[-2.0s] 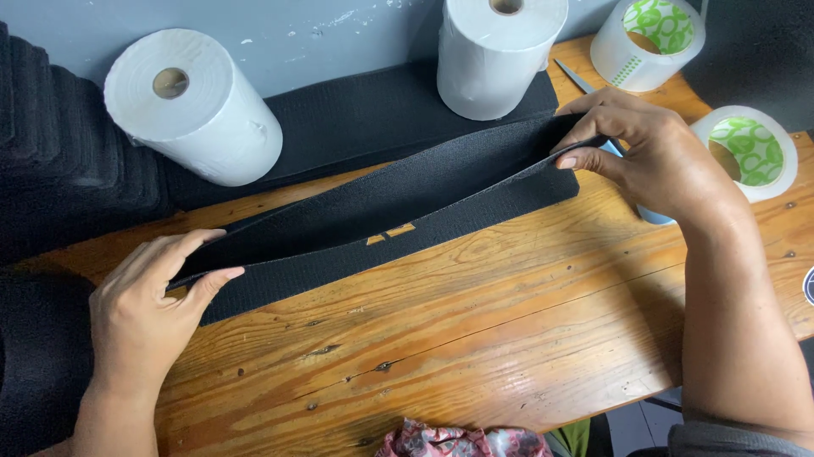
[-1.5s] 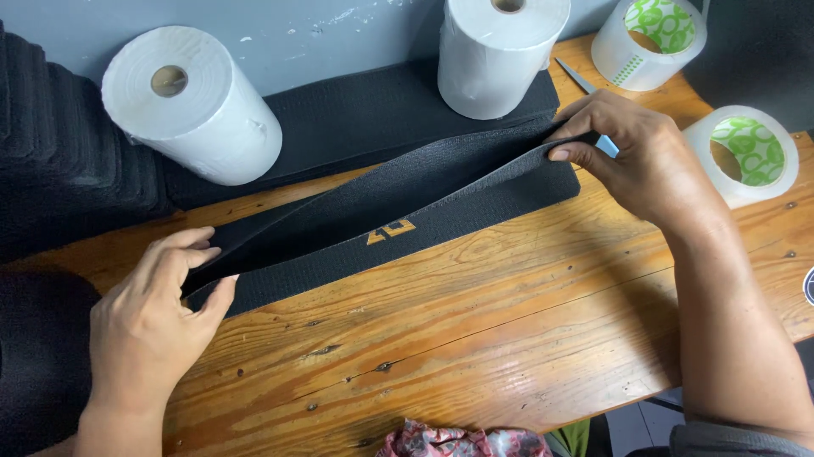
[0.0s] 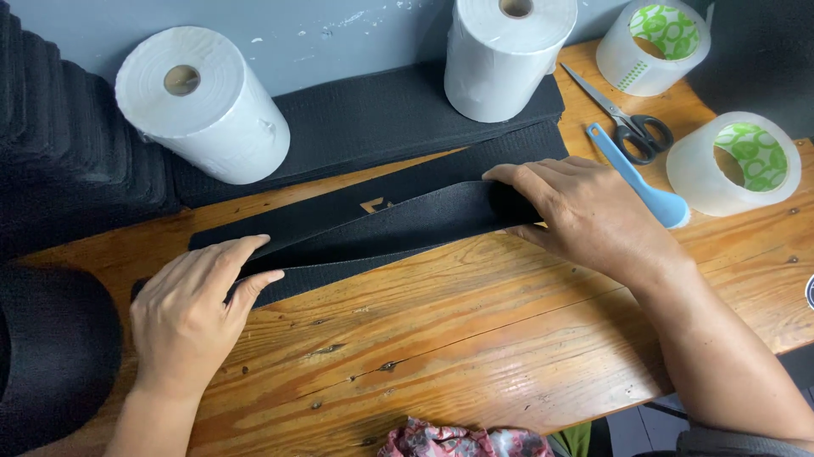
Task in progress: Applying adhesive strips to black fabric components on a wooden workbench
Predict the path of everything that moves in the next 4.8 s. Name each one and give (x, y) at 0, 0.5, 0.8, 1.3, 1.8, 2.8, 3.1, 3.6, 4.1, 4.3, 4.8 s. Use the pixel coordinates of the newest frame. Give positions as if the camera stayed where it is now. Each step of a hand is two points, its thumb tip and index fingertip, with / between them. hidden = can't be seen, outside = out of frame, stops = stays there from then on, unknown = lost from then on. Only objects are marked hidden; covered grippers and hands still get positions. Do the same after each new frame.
plain black fabric strip: (394, 231) (392, 230) (394, 233) (392, 233) (395, 224) (398, 243) (401, 257) (400, 256) (400, 252) (400, 255) (393, 238)
left hand: (279, 269)/(261, 236) (282, 271)/(261, 243) (283, 274)/(265, 248) (259, 275)/(248, 236) (263, 264)/(248, 239) (270, 270)/(263, 237) (276, 276)/(262, 275) (286, 297)/(280, 248) (299, 284)/(278, 264) (290, 287)/(275, 254) (277, 278)/(259, 251)
right hand: (515, 227)/(494, 177) (504, 220)/(500, 190) (511, 213)/(505, 187) (545, 208)/(516, 164) (512, 204)/(520, 175) (507, 254)/(474, 178) (508, 244)/(488, 213) (496, 223)/(459, 201) (468, 238)/(469, 217) (497, 242)/(468, 208) (504, 208)/(505, 191)

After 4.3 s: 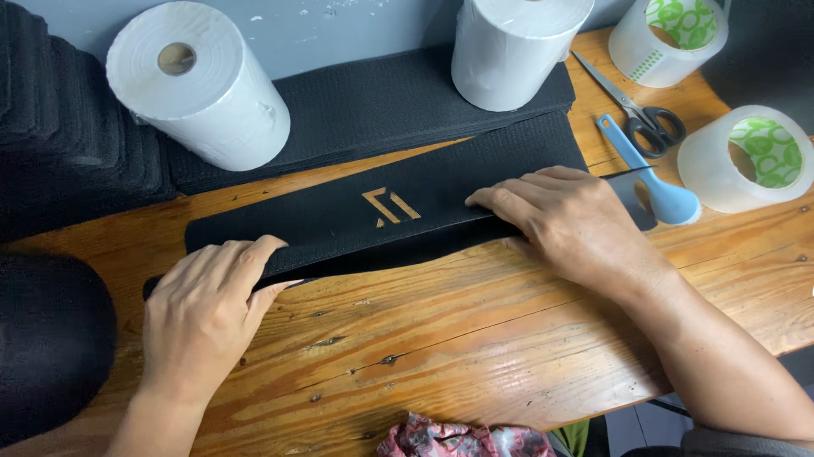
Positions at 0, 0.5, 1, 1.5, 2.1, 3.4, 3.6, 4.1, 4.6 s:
plain black fabric strip: (404, 248) (398, 231) (394, 215) (398, 204) (402, 204) (393, 203) stops
left hand: (291, 279)/(276, 245) (278, 269)/(259, 241) (262, 264)/(242, 230) (267, 262)/(240, 236) (265, 265)/(240, 234) (258, 277)/(212, 189) (258, 281)/(220, 190) (266, 286)/(228, 202) (233, 244)/(223, 218)
right hand: (504, 236)/(476, 201) (512, 202)/(513, 184) (559, 189)/(537, 153) (520, 185)/(530, 166) (547, 187)/(537, 151) (550, 211)/(541, 112) (550, 213)/(537, 109) (564, 183)/(558, 116) (559, 151)/(565, 107)

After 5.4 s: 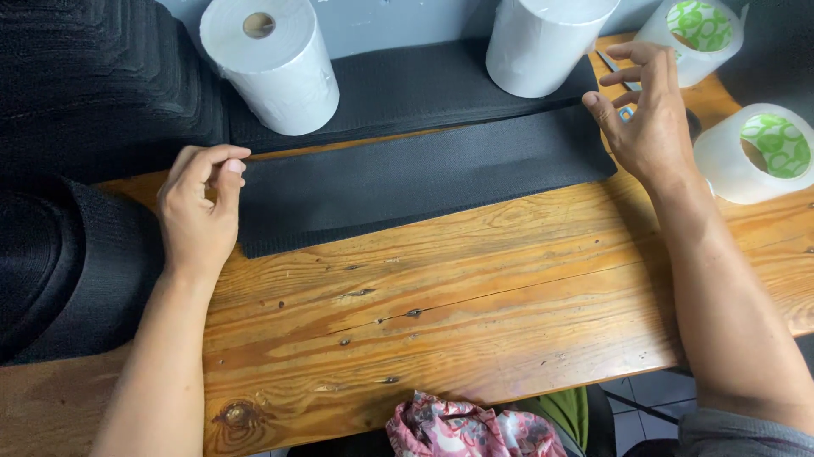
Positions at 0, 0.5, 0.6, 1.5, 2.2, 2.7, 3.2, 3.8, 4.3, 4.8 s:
white plastic-wrapped roll: (547, 38) (547, 38) (547, 38) (588, 45) (604, 263) stops
left hand: (230, 160)/(244, 155) (236, 165)/(242, 152) (236, 163)/(241, 152) (242, 163)/(251, 156) (242, 161)/(237, 140) (304, 100)/(166, 24) (316, 91)/(196, 1) (313, 129)/(187, 58) (278, 249)/(281, 194) (235, 183)/(212, 178)
right hand: (590, 96)/(615, 55) (582, 85)/(632, 18) (572, 81)/(621, 4) (592, 106)/(616, 27) (727, 294)/(638, 237) (583, 158)/(581, 117) (558, 209)/(536, 141) (559, 217)/(533, 148) (585, 182)/(556, 170) (617, 115)/(629, 110)

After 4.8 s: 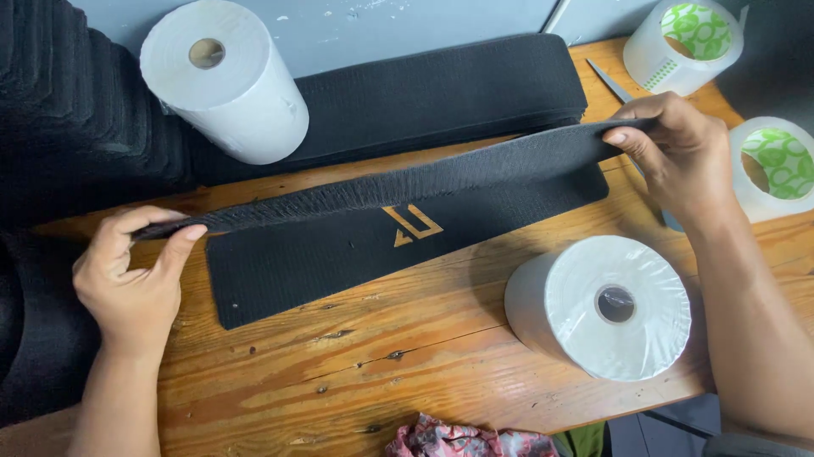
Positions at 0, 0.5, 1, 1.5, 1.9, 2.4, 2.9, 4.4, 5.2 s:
left hand: (196, 221)/(169, 219) (180, 214)/(125, 204) (221, 234)/(193, 208) (221, 234)/(205, 234) (261, 256)/(240, 224) (259, 251)/(242, 221) (251, 248)/(232, 189) (252, 241)/(242, 198) (253, 240)/(268, 227)
right hand: (610, 133)/(622, 127) (591, 171)/(574, 140) (582, 162)/(597, 122) (584, 158)/(596, 142) (576, 152)/(588, 142) (586, 151)/(600, 138) (581, 147)/(599, 139) (558, 176)/(552, 121) (536, 187)/(519, 159)

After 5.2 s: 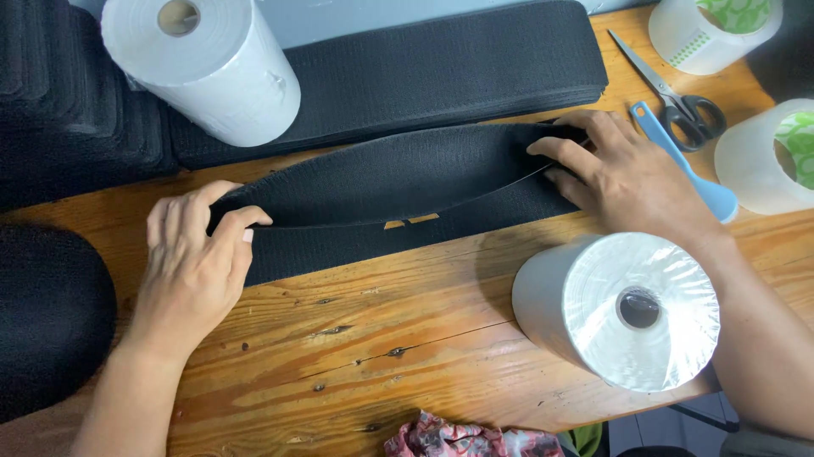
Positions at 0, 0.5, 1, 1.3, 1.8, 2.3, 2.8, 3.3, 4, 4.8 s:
plain black fabric strip: (401, 176) (403, 191) (404, 199) (404, 200) (402, 198) (404, 198) (404, 188) (400, 179) (401, 183) (399, 193)
left hand: (244, 232)/(260, 218) (268, 234)/(261, 213) (288, 247)/(281, 201) (273, 234)/(290, 205) (267, 227)/(287, 217) (262, 227)/(281, 215) (255, 242)/(245, 189) (226, 220)/(216, 208) (247, 227)/(232, 204) (260, 231)/(245, 227)
right hand: (552, 175)/(535, 144) (543, 170)/(534, 133) (534, 175)/(519, 144) (534, 176)/(518, 159) (537, 167)/(524, 159) (537, 165)/(522, 163) (553, 163)/(542, 125) (574, 141)/(575, 129) (566, 155)/(570, 119) (539, 158)/(559, 156)

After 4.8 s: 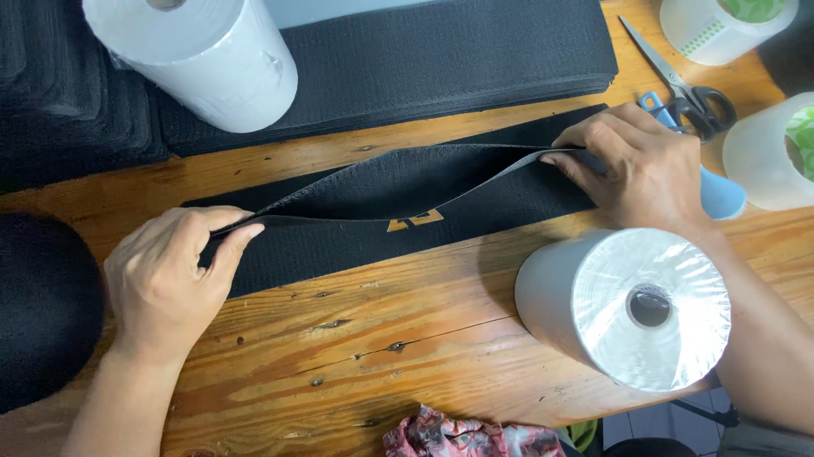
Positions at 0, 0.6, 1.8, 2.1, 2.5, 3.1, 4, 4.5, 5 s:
plain black fabric strip: (401, 184) (408, 173) (409, 164) (410, 167) (403, 169) (401, 168) (400, 175) (401, 174) (395, 166)
left hand: (255, 223)/(240, 218) (241, 227)/(230, 192) (228, 252)/(208, 166) (240, 257)/(211, 160) (244, 246)/(236, 194) (239, 217)/(242, 216) (232, 200)/(228, 201) (222, 203)/(211, 196) (205, 200)/(187, 201)
right hand: (546, 150)/(567, 148) (598, 145)/(589, 95) (598, 156)/(606, 72) (583, 169)/(595, 77) (597, 174)/(578, 124) (569, 187)/(552, 153) (569, 148)/(569, 163) (565, 145)/(568, 157) (590, 144)/(594, 133)

